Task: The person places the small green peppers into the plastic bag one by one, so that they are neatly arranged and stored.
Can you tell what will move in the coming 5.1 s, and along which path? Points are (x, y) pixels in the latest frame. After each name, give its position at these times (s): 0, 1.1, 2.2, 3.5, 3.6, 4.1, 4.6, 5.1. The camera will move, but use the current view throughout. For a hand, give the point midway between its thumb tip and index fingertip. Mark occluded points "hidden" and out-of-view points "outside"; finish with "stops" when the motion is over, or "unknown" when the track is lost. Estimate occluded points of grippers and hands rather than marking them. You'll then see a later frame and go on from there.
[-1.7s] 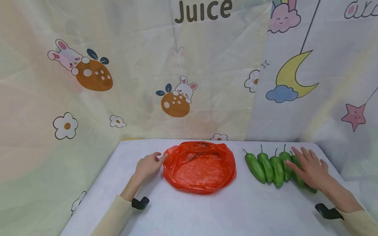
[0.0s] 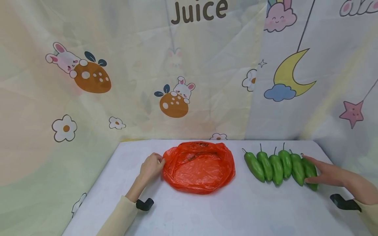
small green pepper: (311, 174) (311, 174) (311, 172) (313, 162) (313, 162) (310, 160) (305, 159) (294, 157)
right hand: (308, 169) (308, 170) (309, 171) (311, 162) (311, 162) (308, 160) (301, 159) (289, 157)

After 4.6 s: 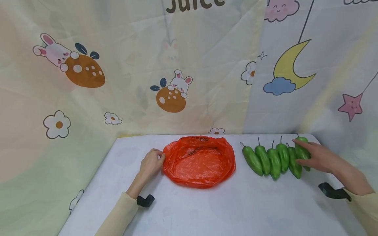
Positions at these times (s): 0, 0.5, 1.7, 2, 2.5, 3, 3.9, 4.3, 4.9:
small green pepper: (303, 153) (293, 151) (258, 150) (247, 150) (228, 154) (217, 154) (191, 158) (184, 158) (183, 159)
right hand: (299, 153) (287, 151) (252, 152) (241, 152) (224, 158) (213, 157) (186, 158) (180, 159) (179, 160)

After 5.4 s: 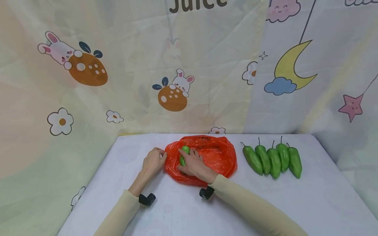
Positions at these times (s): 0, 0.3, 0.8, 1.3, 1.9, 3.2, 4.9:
right hand: (180, 159) (181, 158) (184, 157) (188, 156) (196, 155) (257, 151) (295, 161)

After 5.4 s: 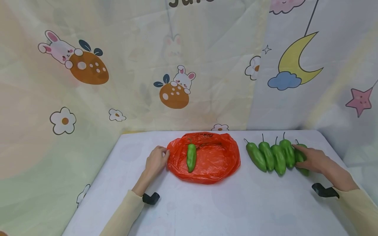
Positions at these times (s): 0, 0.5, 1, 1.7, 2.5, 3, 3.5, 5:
small green pepper: (302, 156) (302, 152) (302, 148) (284, 142) (262, 141) (252, 142) (237, 143) (204, 155)

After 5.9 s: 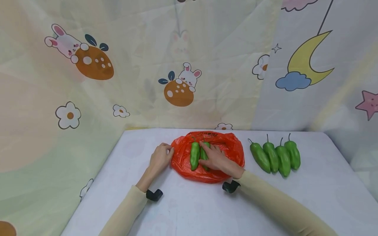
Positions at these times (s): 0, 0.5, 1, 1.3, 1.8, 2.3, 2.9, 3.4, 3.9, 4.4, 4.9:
right hand: (201, 152) (203, 151) (207, 151) (209, 151) (215, 149) (222, 148) (232, 144) (240, 144) (254, 146) (271, 145) (293, 150)

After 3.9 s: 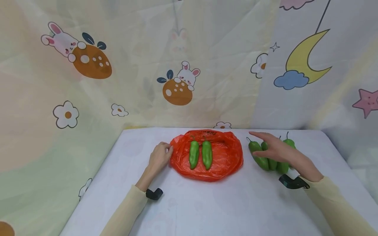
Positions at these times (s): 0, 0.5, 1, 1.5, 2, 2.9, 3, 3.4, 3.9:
small green pepper: (291, 149) (291, 149) (291, 149) (291, 149) (294, 153) (298, 153) (297, 153) (298, 148) (296, 146)
right hand: (252, 144) (270, 144) (291, 148) (291, 153) (291, 156) (294, 153) (294, 153) (295, 148) (292, 146)

